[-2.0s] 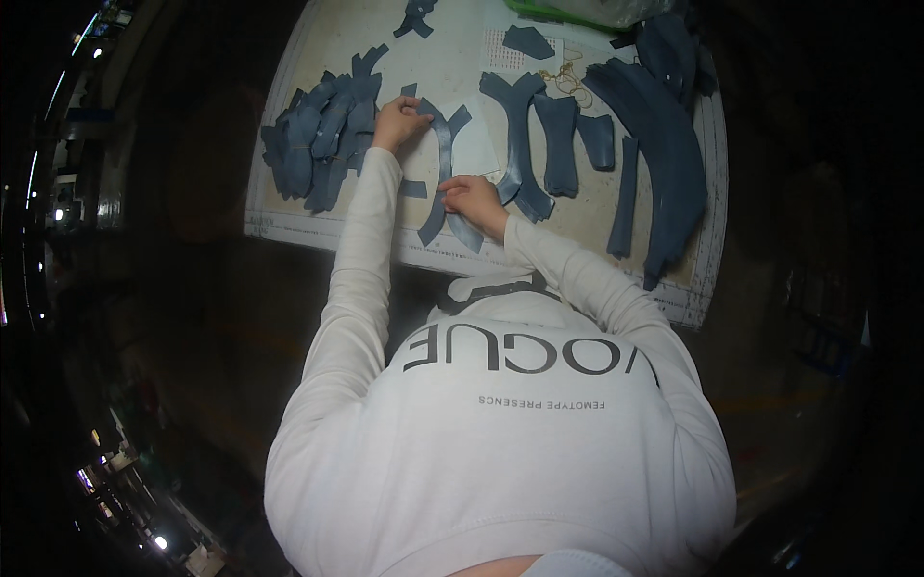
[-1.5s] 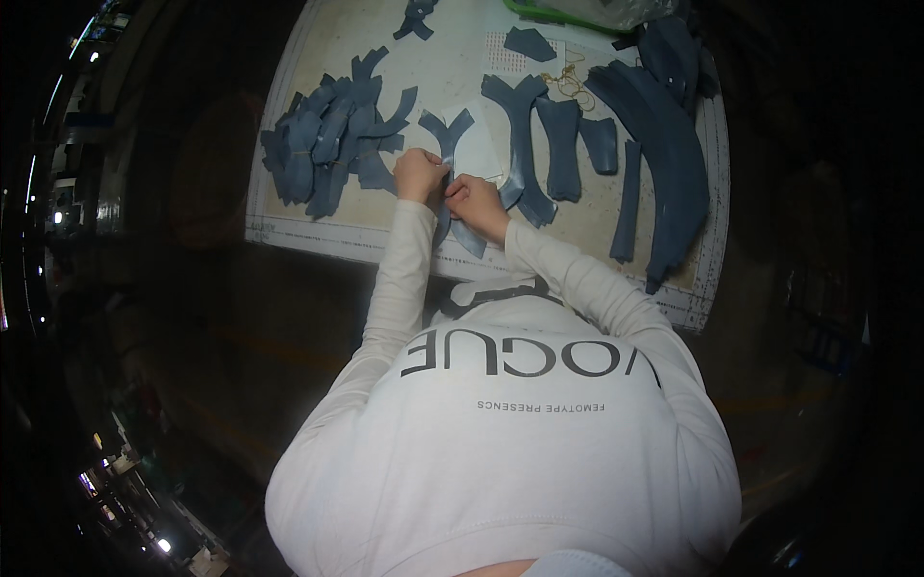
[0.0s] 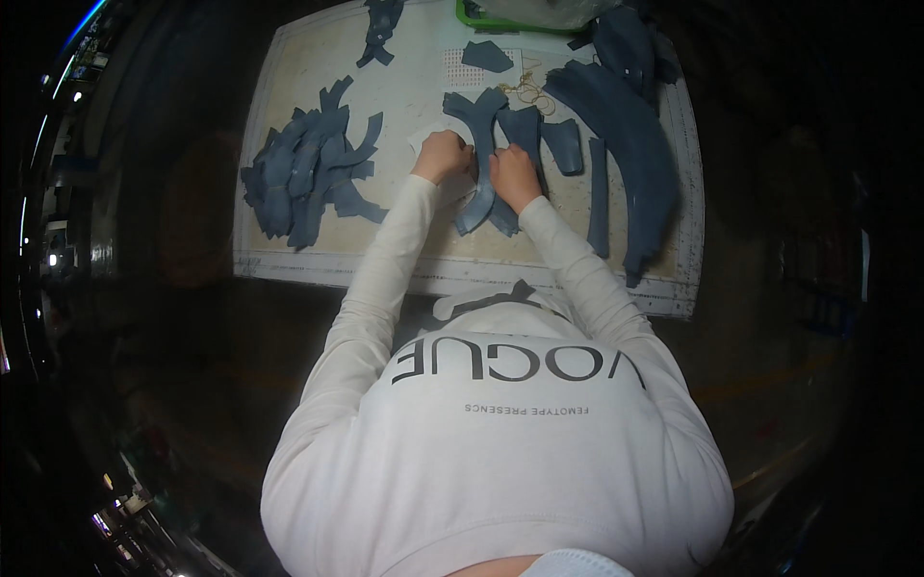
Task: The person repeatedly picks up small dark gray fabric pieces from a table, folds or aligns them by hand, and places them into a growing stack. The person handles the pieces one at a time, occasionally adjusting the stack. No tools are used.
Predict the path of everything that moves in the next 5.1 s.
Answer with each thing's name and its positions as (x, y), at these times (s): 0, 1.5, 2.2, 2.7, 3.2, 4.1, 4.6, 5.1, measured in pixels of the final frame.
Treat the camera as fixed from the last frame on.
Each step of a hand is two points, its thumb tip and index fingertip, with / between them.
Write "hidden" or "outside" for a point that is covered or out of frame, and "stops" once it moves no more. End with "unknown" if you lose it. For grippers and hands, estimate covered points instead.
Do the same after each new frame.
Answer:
curved gray fabric pieces (first pair): (484, 156) (450, 157) stops
narrow gray fabric strip: hidden hidden hidden hidden hidden (372, 187) (345, 209) (345, 209)
narrow gray fabric strip: hidden hidden hidden hidden hidden (401, 220) (440, 183) (426, 157)
hourglass-shaped gray fabric piece: hidden (389, 199) (349, 169) (242, 156) (361, 158) (405, 177) stops
left hand: (471, 152)/(464, 158) (350, 186)/(388, 185) (344, 152)/(367, 153) (228, 149)/(246, 146) (343, 142)/(370, 150) (374, 204)/(375, 206) (411, 217)/(394, 221) (394, 204)/(387, 207)
right hand: (490, 160)/(496, 159) (382, 194)/(398, 197) (389, 206)/(394, 197) (463, 207)/(475, 202) (432, 156)/(425, 159) (430, 204)/(426, 185) (436, 180)/(423, 160) (420, 203)/(401, 202)

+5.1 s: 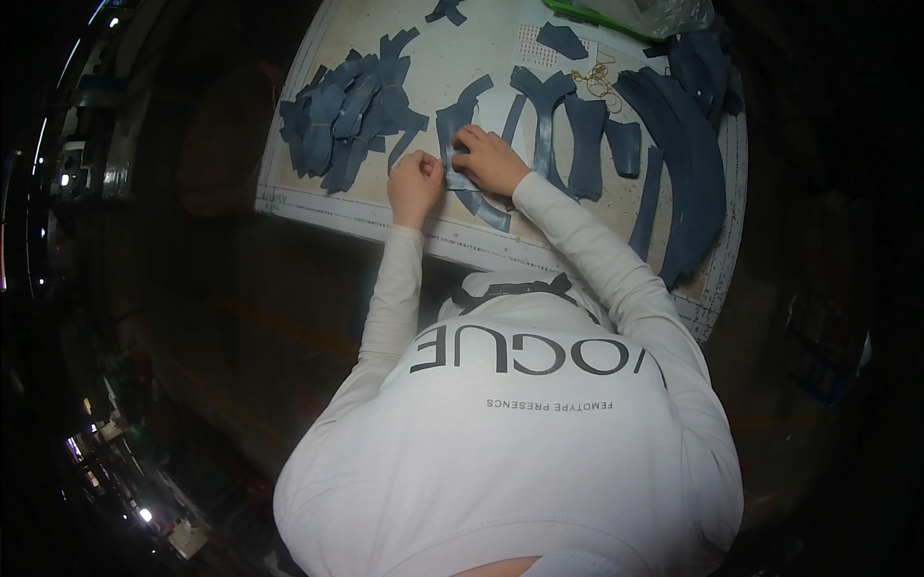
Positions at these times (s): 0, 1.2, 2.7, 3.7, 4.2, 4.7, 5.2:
hourglass-shaped gray fabric piece: (456, 141) (490, 150) (499, 150) (396, 161) (450, 163) (472, 162) (462, 164)
hourglass-shaped gray fabric piece: hidden (456, 130) (421, 146) (390, 157) (440, 159) (460, 161) (452, 159)
short tapered gray fabric pieces: hidden hidden (451, 148) (446, 148) (477, 133) (506, 137) (511, 126)
left hand: (441, 165)/(432, 166) (461, 146)/(443, 139) (407, 132)/(413, 129) (394, 167)/(401, 148) (445, 157)/(445, 140) (469, 162)/(463, 144) (450, 154)/(458, 142)
right hand: (468, 170)/(448, 164) (500, 134)/(503, 124) (506, 132)/(511, 122) (455, 152)/(463, 123) (492, 137)/(489, 134) (513, 149)/(515, 146) (510, 144)/(509, 135)

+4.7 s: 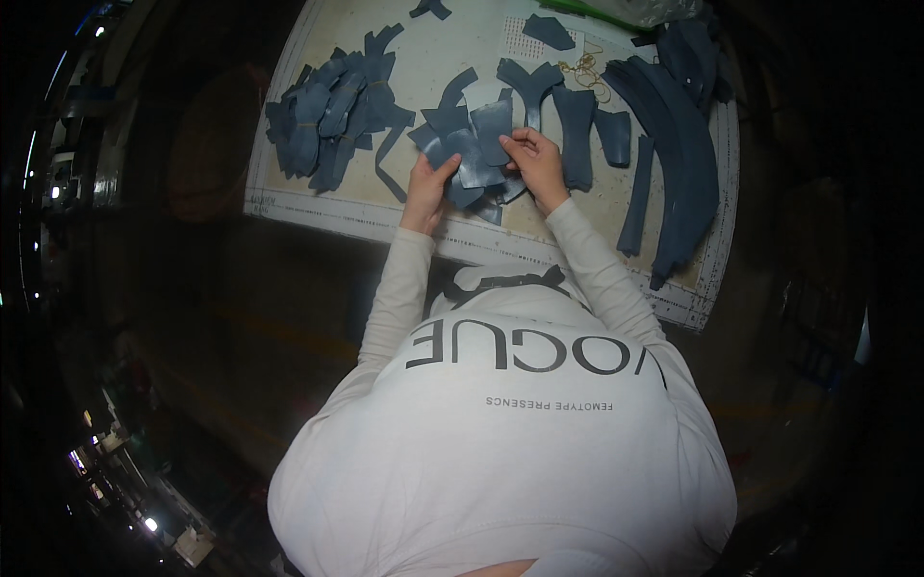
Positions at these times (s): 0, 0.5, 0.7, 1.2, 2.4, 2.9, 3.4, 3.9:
hourglass-shaped gray fabric piece: (459, 156) (449, 159) (490, 198) (476, 165) (605, 128) stops
hourglass-shaped gray fabric piece: (448, 156) (439, 154) (446, 155) (464, 158) (499, 170) (540, 165) (498, 163) (509, 148)
short tapered gray fabric pieces: (494, 130) (498, 119) (475, 152) (524, 129) (613, 128) (584, 150) (611, 133) (615, 133)
left hand: (457, 156)/(450, 139) (438, 149)/(446, 137) (456, 162)/(470, 154) (453, 158)/(461, 141) (501, 162)/(506, 151) (533, 152)/(537, 159) (488, 158)/(489, 154) (510, 151)/(497, 122)
right hand: (501, 141)/(503, 139) (498, 137)/(496, 128) (495, 160)/(495, 147) (520, 133)/(523, 135) (619, 131)/(623, 128) (596, 156)/(599, 152) (615, 135)/(635, 118) (573, 140)/(586, 126)

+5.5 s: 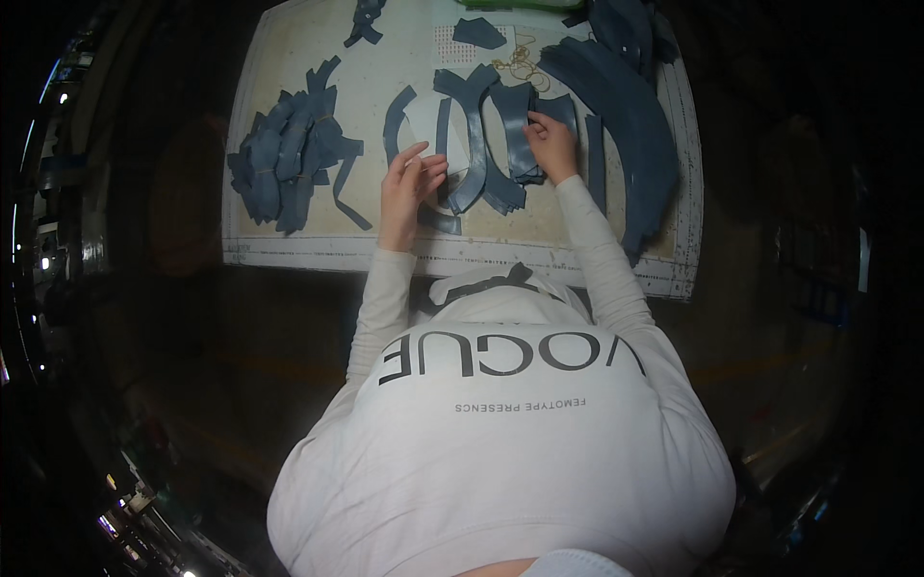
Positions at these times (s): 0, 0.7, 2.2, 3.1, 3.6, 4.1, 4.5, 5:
narrow gray fabric strip: (338, 190) (340, 191) (418, 210) (411, 189) (511, 136) (600, 165) (598, 162) (595, 152)
narrow gray fabric strip: (442, 144) (442, 144) (421, 212) (416, 191) (512, 136) (598, 166) (596, 163) (596, 153)
hourglass-shaped gray fabric piece: (517, 133) (508, 114) (518, 123) stops
left hand: (416, 157)/(424, 145) (349, 198)/(332, 203) (403, 171)/(392, 169) (404, 153)/(408, 157) (510, 132)/(524, 148) (601, 209)/(602, 227) (604, 218)/(596, 237) (435, 142)/(436, 150)
right hand: (521, 129)/(528, 118) (495, 135)/(500, 99) (420, 198)/(422, 183) (416, 161)/(422, 159) (539, 100)/(544, 89) (609, 114)/(609, 108) (602, 119)/(603, 111) (589, 197)/(601, 154)

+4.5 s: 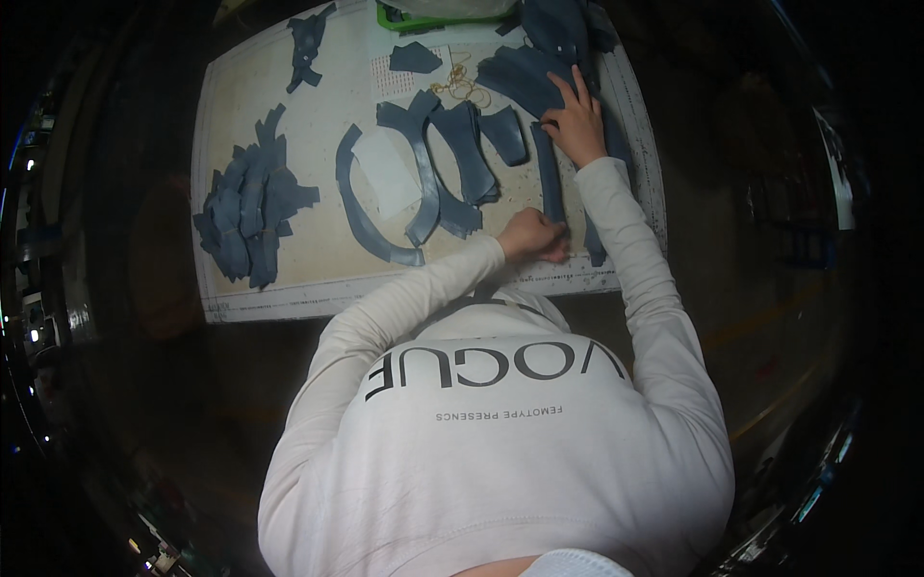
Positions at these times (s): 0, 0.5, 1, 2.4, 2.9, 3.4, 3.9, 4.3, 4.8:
curved gray fabric pieces (second pair): (346, 195) (346, 195) (354, 217) (356, 211) (364, 212) (424, 160) (427, 167) (415, 122) (415, 122)
left hand: (564, 226)/(560, 245) (387, 182)/(390, 189) (376, 239)/(361, 239) (352, 228)/(356, 222) (350, 167)/(355, 175) (416, 117)/(397, 125) (419, 160)/(411, 165) (446, 157)/(430, 127) (450, 160)/(431, 129)
right hand: (547, 127)/(547, 119) (547, 208)/(552, 163) (453, 199)/(449, 168) (368, 229)/(363, 205) (379, 230)/(366, 215) (433, 182)/(427, 161) (439, 170)/(436, 158) (462, 220)/(461, 206) (470, 218)/(465, 208)

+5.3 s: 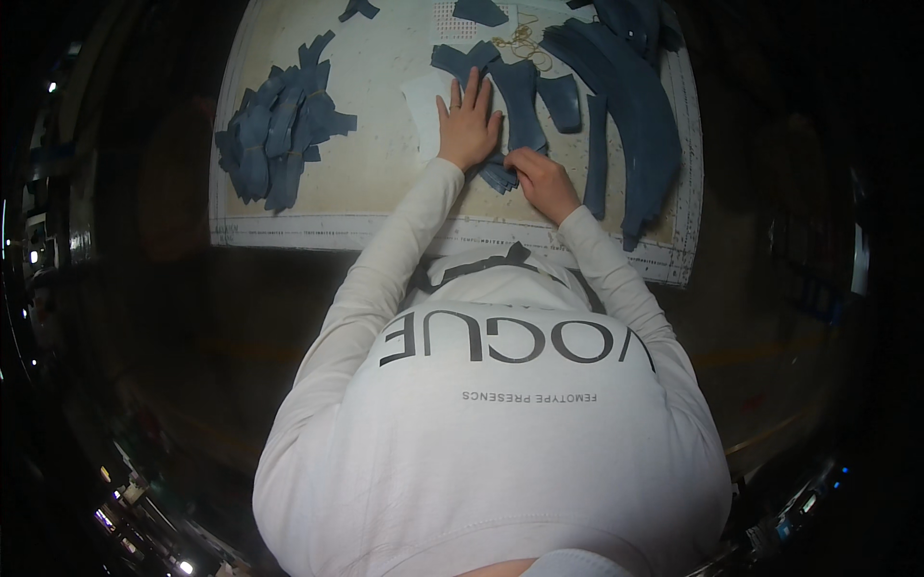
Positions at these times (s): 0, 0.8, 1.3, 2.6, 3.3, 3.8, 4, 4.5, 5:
banded bundle of gray fabric pieces: (318, 117) (318, 117) (318, 117) (318, 117) (318, 117) (318, 117) (318, 117) (309, 94) (365, 128)
right hand: (515, 172)/(511, 164) (511, 177)/(509, 165) (511, 180)/(508, 169) (519, 169)/(509, 162) (510, 185)/(508, 170) (516, 177)/(514, 168) (510, 188)/(506, 168) (503, 182)/(502, 164) (426, 134)/(415, 122)

